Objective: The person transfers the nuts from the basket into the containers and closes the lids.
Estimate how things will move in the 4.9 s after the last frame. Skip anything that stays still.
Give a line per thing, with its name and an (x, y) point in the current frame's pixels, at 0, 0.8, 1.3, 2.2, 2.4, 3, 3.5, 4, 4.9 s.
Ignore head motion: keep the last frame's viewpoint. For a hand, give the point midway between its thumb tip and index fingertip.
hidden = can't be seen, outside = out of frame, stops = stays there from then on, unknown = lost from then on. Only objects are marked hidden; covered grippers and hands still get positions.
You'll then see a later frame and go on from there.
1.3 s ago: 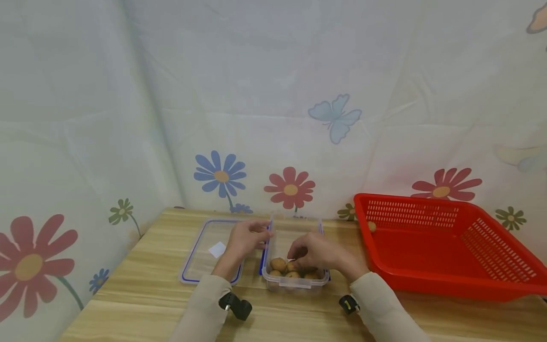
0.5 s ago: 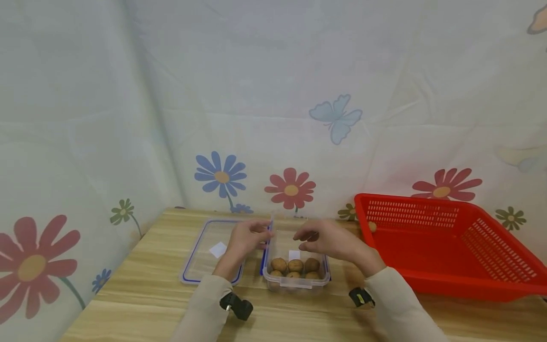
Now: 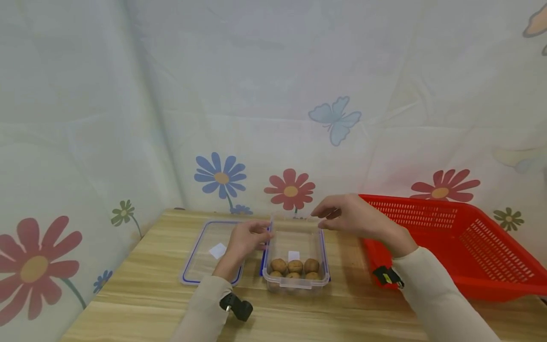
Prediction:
brown walnut: (371, 228) (371, 228) (371, 228) (371, 228) (371, 229) (373, 230) (373, 232) (373, 229) (368, 202)
right hand: (310, 221) (350, 201) (360, 206) (364, 221) (361, 223) (361, 226) (360, 227) (362, 226) (359, 199)

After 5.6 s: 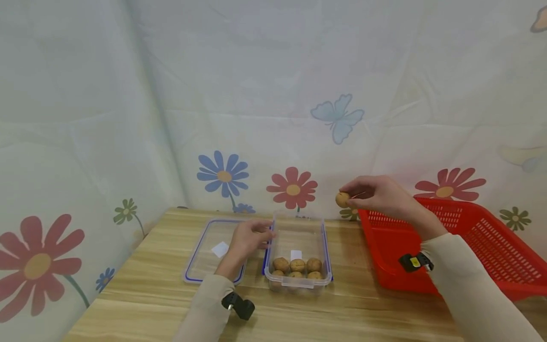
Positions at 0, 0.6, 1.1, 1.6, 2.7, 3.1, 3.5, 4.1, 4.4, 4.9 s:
brown walnut: (343, 199) (316, 211) (303, 224) (291, 233) (283, 251) stops
left hand: (268, 227) (268, 227) (268, 227) (269, 227) (268, 226) (268, 226) (263, 224) (235, 215) (223, 218) (210, 225)
right hand: (338, 198) (312, 209) (298, 222) (288, 230) (278, 246) (275, 247) (276, 237) (249, 221) (236, 221) (231, 238)

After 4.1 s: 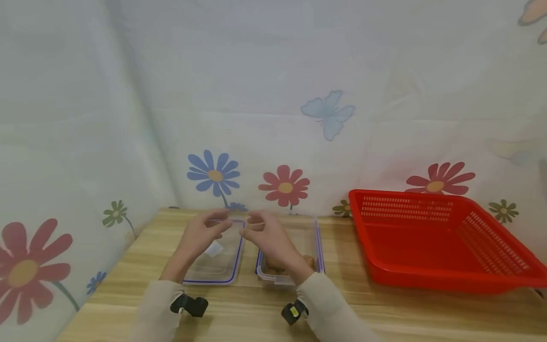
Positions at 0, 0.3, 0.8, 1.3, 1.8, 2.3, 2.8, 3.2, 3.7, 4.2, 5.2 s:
clear plastic lid with blue seal: (215, 252) (215, 252) (215, 252) (212, 250) (202, 248) (199, 237) (216, 226) (241, 220) (266, 220) (282, 218) (289, 197)
left hand: (227, 215) (214, 218) (201, 225) (187, 237) (177, 235) (172, 223) (187, 210) (211, 203) (236, 203) (248, 201) (254, 201)
right hand: (240, 220) (227, 220) (223, 238) (228, 244) (228, 242) (226, 232) (244, 219) (269, 213) (293, 214) (308, 209) (311, 203)

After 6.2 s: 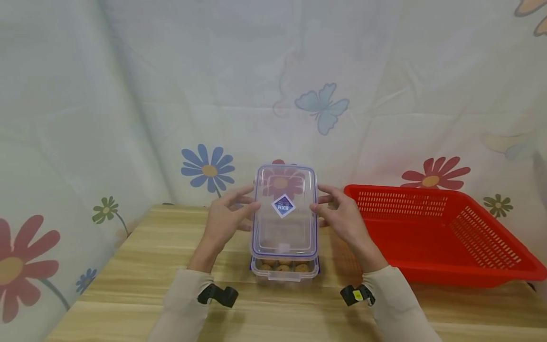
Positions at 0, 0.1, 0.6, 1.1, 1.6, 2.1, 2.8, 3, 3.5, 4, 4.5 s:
clear plastic lid with blue seal: (285, 211) (285, 211) (285, 224) (285, 232) (285, 235) (284, 237) (284, 239) (284, 239) (281, 239) stops
left hand: (252, 194) (252, 195) (256, 205) (259, 215) (259, 218) (259, 220) (259, 223) (258, 222) (254, 223) stops
right hand: (309, 194) (309, 195) (307, 206) (304, 217) (303, 220) (302, 222) (302, 223) stops

